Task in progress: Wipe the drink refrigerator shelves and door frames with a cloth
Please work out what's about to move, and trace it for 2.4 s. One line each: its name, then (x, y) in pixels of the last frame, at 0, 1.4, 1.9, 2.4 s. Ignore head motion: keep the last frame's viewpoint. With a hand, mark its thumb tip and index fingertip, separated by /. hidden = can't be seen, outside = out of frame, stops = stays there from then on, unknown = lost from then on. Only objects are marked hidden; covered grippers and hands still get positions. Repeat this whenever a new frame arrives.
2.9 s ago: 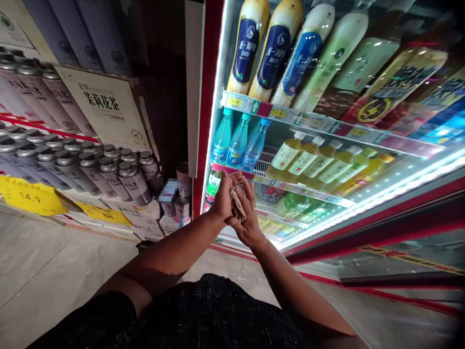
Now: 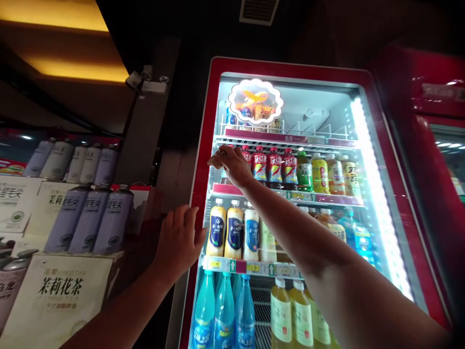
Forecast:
crumpled beige cloth: (216, 161) (211, 113) (231, 116) (250, 119)
left hand: (202, 226)/(198, 209) (230, 193)/(220, 172) (233, 193)/(219, 172) (235, 194)/(225, 170)
right hand: (220, 161)/(213, 160) (220, 115)/(210, 108) unknown

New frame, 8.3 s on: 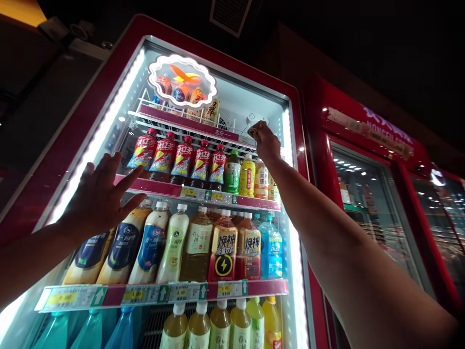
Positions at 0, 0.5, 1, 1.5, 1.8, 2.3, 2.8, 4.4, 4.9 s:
crumpled beige cloth: (254, 131) (247, 125) (222, 128) (220, 120) (208, 115) (184, 112) (186, 107) hidden (132, 99)
right hand: (257, 129)/(253, 131) (245, 127)/(241, 122) (232, 128)/(224, 120) (220, 124)/(212, 113) (207, 122)/(197, 109) (190, 117)/(181, 105) (181, 113)/(175, 100) unknown

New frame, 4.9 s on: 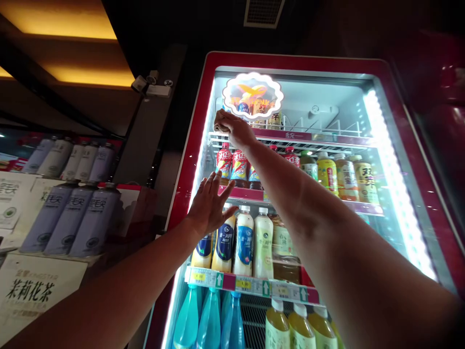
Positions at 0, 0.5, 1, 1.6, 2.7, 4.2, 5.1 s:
crumpled beige cloth: (219, 123) (229, 127) (256, 131) (277, 132) (323, 130) (374, 138) (401, 144)
left hand: (237, 207)/(233, 181) (237, 207)/(233, 182) (238, 207)/(233, 182) (253, 173)/(241, 155) (254, 179)/(242, 157) (255, 179)/(239, 158) (254, 179)/(238, 159)
right hand: (220, 128)/(208, 124) (232, 130)/(221, 119) (258, 138)/(247, 125) (282, 138)/(270, 125) (324, 138)/(312, 126) (380, 142)/(367, 133) (397, 154)/(389, 141)

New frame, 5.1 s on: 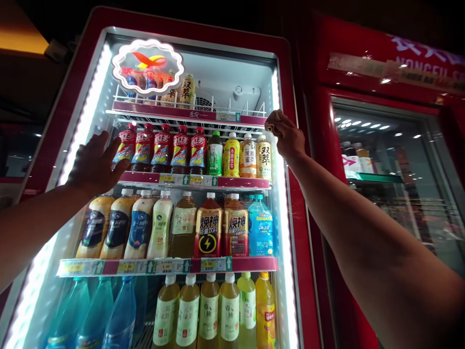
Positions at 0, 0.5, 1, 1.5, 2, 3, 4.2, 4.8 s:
crumpled beige cloth: (272, 122) (258, 128) (258, 123) (245, 124) (241, 120) (218, 120) (185, 120) (175, 120)
left hand: (127, 160)/(118, 139) (127, 160)/(120, 139) (126, 161)/(121, 140) (124, 160)/(122, 141) (126, 161)/(123, 140) (121, 161)/(122, 141) (109, 166)/(119, 148) (105, 167)/(116, 151)
right hand: (270, 131)/(264, 119) (262, 132)/(254, 126) (258, 129)/(252, 114) (249, 131)/(239, 118) (242, 127)/(235, 115) (222, 128)/(210, 112) (189, 126)/(179, 112) (179, 126)/(168, 115)

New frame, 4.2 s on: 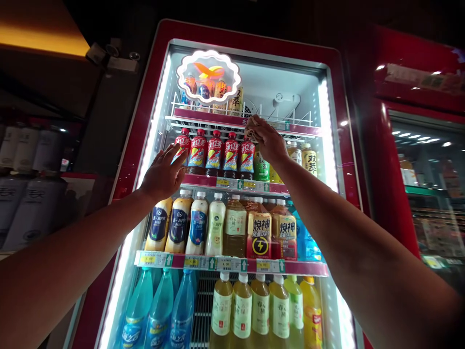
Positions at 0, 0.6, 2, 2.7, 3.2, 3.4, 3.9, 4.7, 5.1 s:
crumpled beige cloth: (250, 129) (241, 128) (213, 122) (193, 120) (177, 124) (169, 132) (188, 135) (224, 142) (245, 139)
left hand: (183, 170)/(189, 153) (180, 171)/(187, 155) (174, 167)/(166, 149) (169, 167)/(159, 146) (165, 166)/(155, 143) (168, 165)/(155, 143) (169, 168)/(166, 151) (167, 169)/(168, 159) (169, 170)/(166, 161)
right hand: (253, 135)/(244, 121) (244, 134)/(234, 124) (211, 131)/(202, 124) (195, 128)/(182, 120) (179, 131)/(168, 122) (172, 140)/(160, 135) (194, 143)/(178, 138) (234, 151)/(219, 146) (251, 151)/(237, 144)

